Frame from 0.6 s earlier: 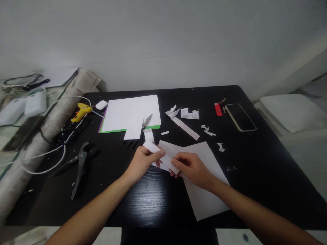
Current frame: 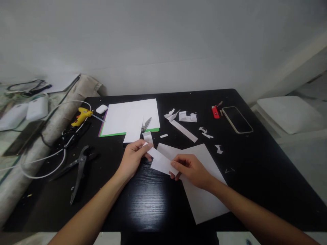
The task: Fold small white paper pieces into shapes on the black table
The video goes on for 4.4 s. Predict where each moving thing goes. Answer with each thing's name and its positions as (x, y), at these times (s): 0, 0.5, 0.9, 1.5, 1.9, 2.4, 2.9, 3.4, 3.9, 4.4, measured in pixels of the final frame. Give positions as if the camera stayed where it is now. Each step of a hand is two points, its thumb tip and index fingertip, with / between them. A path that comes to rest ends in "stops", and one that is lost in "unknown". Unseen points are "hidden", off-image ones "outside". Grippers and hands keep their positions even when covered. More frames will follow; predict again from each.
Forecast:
creased white paper strip: (161, 158) (158, 156) (159, 149) (161, 160) (169, 166) (170, 170) (169, 170) (171, 173) (173, 171) (173, 170)
left hand: (153, 144)/(151, 150) (143, 138)/(145, 145) (143, 138)/(148, 140) (165, 156)/(164, 159) (168, 159)/(167, 158) (168, 160)/(166, 162) (169, 161)/(168, 157) (168, 163)/(168, 161) (168, 164)/(167, 159) (165, 162)/(167, 159)
right hand: (168, 162)/(171, 170) (170, 161)/(174, 169) (172, 157)/(174, 165) (167, 168)/(166, 164) (170, 162)/(172, 161) (169, 161)/(172, 159) (169, 164)/(170, 158) (169, 163)/(171, 159) (170, 163)/(172, 160) (172, 165)/(170, 163)

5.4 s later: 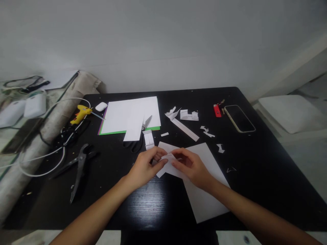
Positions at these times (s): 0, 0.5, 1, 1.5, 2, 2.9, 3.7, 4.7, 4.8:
creased white paper strip: (166, 162) (164, 159) (164, 158) (165, 159) (166, 161) (175, 174) stops
left hand: (167, 160)/(167, 155) (166, 162)/(170, 156) (166, 158)/(166, 153) (166, 158)/(166, 153) (164, 157)/(166, 152) (167, 159)/(167, 157) (162, 160)/(168, 162) stops
right hand: (170, 161)/(169, 155) (172, 159)/(172, 155) (172, 159)/(173, 153) (174, 156)/(172, 151) (178, 150)/(171, 149) (170, 160)/(174, 162) (173, 160)/(172, 154) (169, 164)/(172, 157) (169, 164)/(172, 159)

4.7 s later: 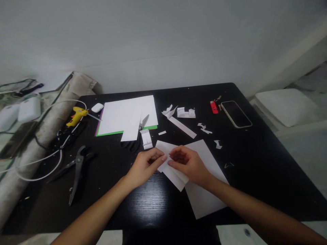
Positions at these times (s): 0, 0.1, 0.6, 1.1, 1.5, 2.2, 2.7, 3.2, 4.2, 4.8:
creased white paper strip: (172, 171) (173, 172) (171, 175) (170, 170) (164, 169) (166, 152) (166, 156) (162, 163) (163, 173) (165, 162)
left hand: (167, 157)/(165, 161) (166, 157)/(165, 160) (166, 158)/(160, 165) (163, 153)/(159, 160) (164, 154)/(160, 160) (162, 154)/(164, 150) (169, 171)/(168, 151) (170, 177)/(166, 155) (172, 180)/(173, 158) (173, 176)/(170, 154)
right hand: (167, 163)/(169, 156) (166, 163)/(170, 157) (166, 163)/(168, 161) (170, 165)/(166, 157) (167, 169)/(165, 155) (170, 154)/(174, 154) (171, 156)/(173, 150) (169, 162)/(170, 156) (169, 169)/(172, 159) (169, 159)/(172, 153)

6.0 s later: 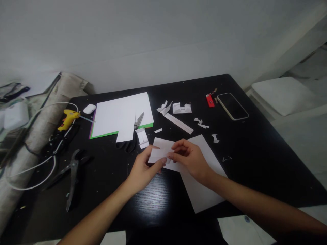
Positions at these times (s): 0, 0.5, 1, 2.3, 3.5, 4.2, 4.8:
left hand: (166, 158)/(162, 155) (163, 161)/(163, 157) (163, 162)/(163, 159) (163, 158)/(162, 160) (164, 156)/(164, 162) (164, 155)/(162, 164) (163, 158)/(158, 166)
right hand: (166, 156)/(173, 150) (165, 161)/(170, 157) (166, 158)/(171, 155) (164, 162)/(170, 154) (167, 156)/(168, 152) stops

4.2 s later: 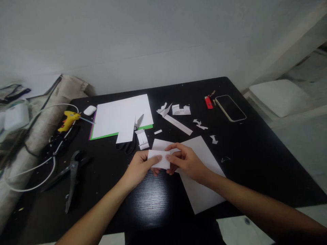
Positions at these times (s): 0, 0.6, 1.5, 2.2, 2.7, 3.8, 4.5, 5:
creased white paper strip: (159, 160) (160, 158) (161, 157) (166, 155) (167, 154) (163, 153) stops
left hand: (164, 156)/(162, 165) (163, 159)/(158, 167) (164, 159)/(160, 165) (162, 160)/(157, 166) (163, 159)/(161, 162) (163, 158)/(161, 157) (161, 155)/(157, 159) (161, 156)/(157, 159)
right hand: (164, 156)/(166, 152) (165, 155)/(167, 152) (166, 153)/(169, 150) (163, 161)/(168, 163) (164, 160)/(166, 161) (164, 158)/(170, 160) stops

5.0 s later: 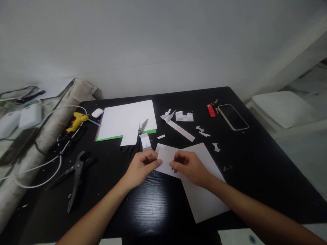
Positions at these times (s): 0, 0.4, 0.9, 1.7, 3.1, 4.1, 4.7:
creased white paper strip: (166, 157) (164, 161) (164, 159) (166, 167) (166, 159) (169, 163) (170, 165)
left hand: (163, 161)/(159, 164) (155, 153)/(154, 158) (156, 158)/(160, 156) (163, 163)/(163, 152) (161, 157)/(162, 159) (165, 163)/(164, 154) (167, 174)/(170, 157)
right hand: (167, 164)/(174, 167) (168, 159)/(175, 162) (174, 160)/(170, 156) (169, 157)/(169, 160) (167, 162)/(169, 166) (168, 166)/(166, 157) (167, 163)/(167, 158)

